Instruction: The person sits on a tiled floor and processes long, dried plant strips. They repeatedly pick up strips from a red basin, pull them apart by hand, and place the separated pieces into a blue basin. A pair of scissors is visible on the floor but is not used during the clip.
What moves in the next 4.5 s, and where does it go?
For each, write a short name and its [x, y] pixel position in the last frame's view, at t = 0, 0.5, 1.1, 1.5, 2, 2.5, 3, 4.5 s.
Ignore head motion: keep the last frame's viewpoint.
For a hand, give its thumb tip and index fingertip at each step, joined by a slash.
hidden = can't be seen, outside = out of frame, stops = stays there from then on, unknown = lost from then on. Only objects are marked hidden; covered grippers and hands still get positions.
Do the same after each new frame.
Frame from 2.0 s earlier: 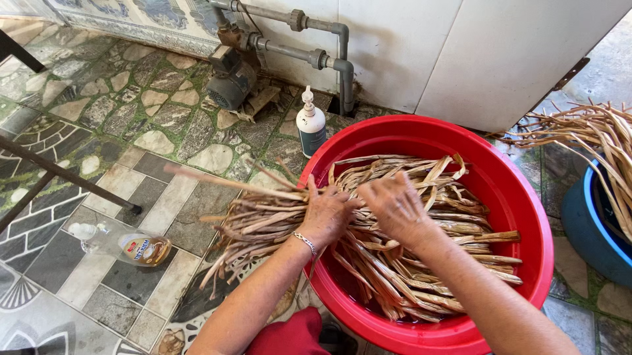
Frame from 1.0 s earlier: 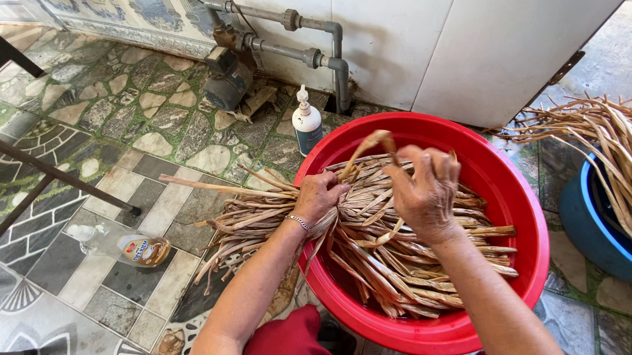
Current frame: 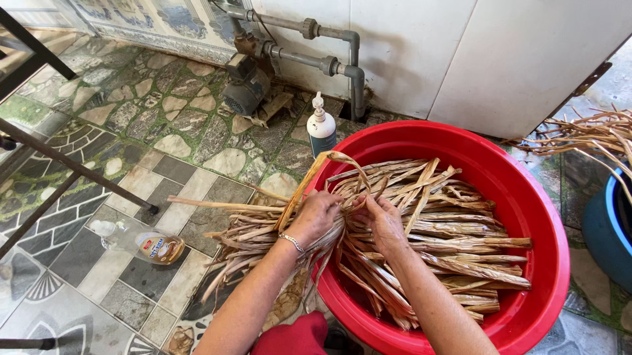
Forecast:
large bundle of dried plant strips: [367, 229] [366, 225] [361, 224] [359, 217] [364, 222] [378, 214] [376, 207] [368, 218]
dried plant strip tie: [324, 160] [363, 245] [300, 219] [195, 192] hidden hidden hidden hidden
left hand: [343, 212]/[346, 202] [345, 202]/[337, 202] [274, 154]/[309, 174] [240, 145]/[240, 149] [349, 271]/[372, 212] [355, 214]/[365, 207] [356, 222]/[367, 211] [380, 286]/[376, 273]
right hand: [369, 195]/[361, 198] [443, 154]/[421, 153] [377, 227]/[375, 224] [364, 268]/[353, 225] [387, 287]/[375, 238] [451, 264]/[423, 234] [447, 253]/[428, 238] [457, 292]/[469, 290]

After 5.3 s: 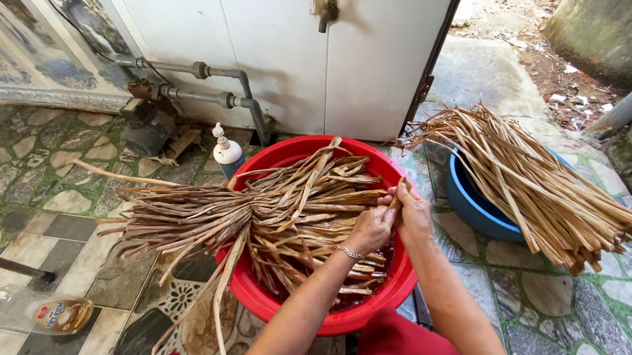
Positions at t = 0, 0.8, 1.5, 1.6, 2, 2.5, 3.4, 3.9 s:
small bunch of dried plant strips: [393, 205] [405, 259] [370, 290] [371, 289] [367, 288] [373, 278] [392, 263] [379, 272]
left hand: [395, 209]/[392, 216] [378, 281]/[370, 285] [357, 239]/[355, 240] [359, 236]/[356, 238] [355, 238]/[357, 241] [399, 223]/[397, 229] [372, 280]/[362, 287] [338, 203]/[327, 198]
right hand: [402, 185]/[394, 188] [491, 194]/[481, 200] [412, 229]/[404, 229] [413, 230]/[404, 231] [400, 232]/[396, 229] [408, 214]/[394, 212] [485, 200]/[480, 202] [402, 203]/[402, 203]

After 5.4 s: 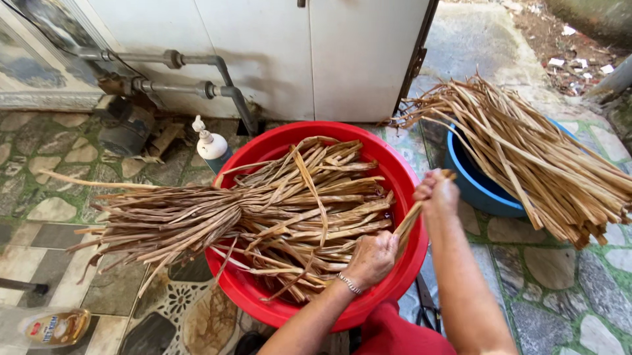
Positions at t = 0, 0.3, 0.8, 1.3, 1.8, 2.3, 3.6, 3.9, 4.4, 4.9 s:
small bunch of dried plant strips: [403, 233] [398, 237] [405, 247] [389, 236] [386, 240] [386, 239] [412, 227] [420, 218] [353, 239] [344, 220]
left hand: [399, 237]/[392, 246] [393, 253]/[386, 260] [367, 291]/[355, 294] [325, 220]/[308, 230] [341, 213]/[345, 205] [368, 221]/[372, 240] [353, 286]/[348, 288] [312, 282]/[303, 262] [329, 283]/[335, 247] [332, 254]/[333, 233]
right hand: [435, 171]/[428, 178] [456, 162]/[452, 167] [513, 170]/[509, 172] [454, 165]/[456, 168] [389, 178]/[380, 180] [408, 179]/[394, 172] [558, 163]/[550, 165] [533, 151]/[519, 158] [368, 248]/[349, 239] [369, 253]/[361, 253]

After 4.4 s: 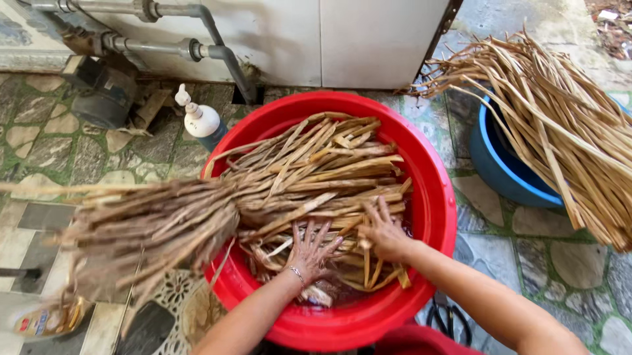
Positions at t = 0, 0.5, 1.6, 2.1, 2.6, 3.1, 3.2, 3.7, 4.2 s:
small bunch of dried plant strips: [373, 261] [359, 225] [480, 209] outside outside outside stops
left hand: [335, 277]/[343, 237] [337, 240]/[339, 216] [379, 234]/[379, 224] [357, 221]/[355, 219] [449, 236]/[477, 208] [350, 252]/[347, 247] [353, 256]/[349, 250] [360, 234]/[363, 226] [421, 196]/[423, 192]
right hand: [380, 244]/[359, 232] [377, 241]/[369, 239] outside/[621, 130] outside outside outside [535, 354]/[522, 354] [425, 239]/[416, 226] [440, 179]/[415, 171]

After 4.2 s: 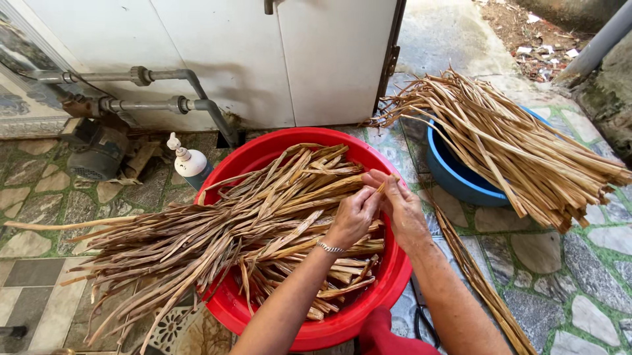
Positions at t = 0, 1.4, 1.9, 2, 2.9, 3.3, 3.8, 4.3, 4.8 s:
small bunch of dried plant strips: [380, 195] [414, 215] [419, 236] [416, 249] [365, 272] [363, 281] [366, 262] [384, 206] [391, 239]
left hand: [379, 195]/[382, 193] [390, 241]/[382, 249] [374, 275]/[362, 282] [360, 290]/[348, 295] [314, 228]/[309, 223] [324, 247]/[323, 244] [368, 213]/[367, 219] [380, 211]/[376, 221] [378, 274]/[371, 277]
right hand: [391, 179]/[372, 177] [467, 141]/[466, 144] [507, 159]/[505, 160] [530, 167]/[530, 166] [383, 201]/[379, 205] [370, 212]/[363, 214] [378, 197]/[364, 195] [389, 179]/[385, 182] [456, 175]/[451, 172]

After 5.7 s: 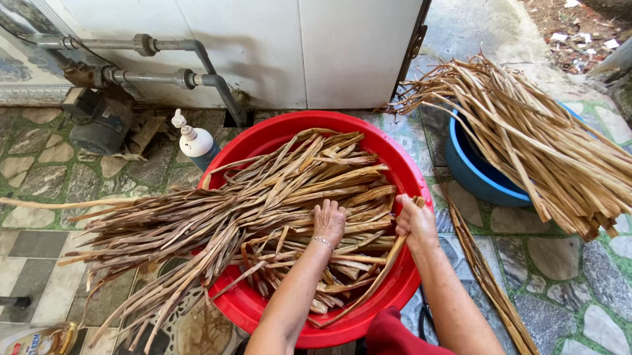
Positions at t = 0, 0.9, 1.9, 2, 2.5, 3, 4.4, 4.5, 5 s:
small bunch of dried plant strips: [383, 274] [379, 247] [413, 227] [413, 228] [433, 228] [472, 270] [387, 265] [386, 260] [399, 229]
left hand: [338, 216]/[339, 214] [388, 192]/[386, 197] [388, 260]/[379, 262] [381, 266]/[369, 269] [302, 289]/[295, 295] [338, 227]/[330, 236] [393, 205]/[394, 207] [394, 202]/[392, 203] [398, 226]/[390, 229]
right hand: [403, 195]/[399, 199] [398, 180]/[386, 182] [502, 153]/[496, 153] [505, 155]/[501, 155] [556, 168]/[551, 166] [489, 189]/[479, 202] [400, 199]/[387, 198] [399, 191]/[390, 192] [434, 161]/[430, 168]

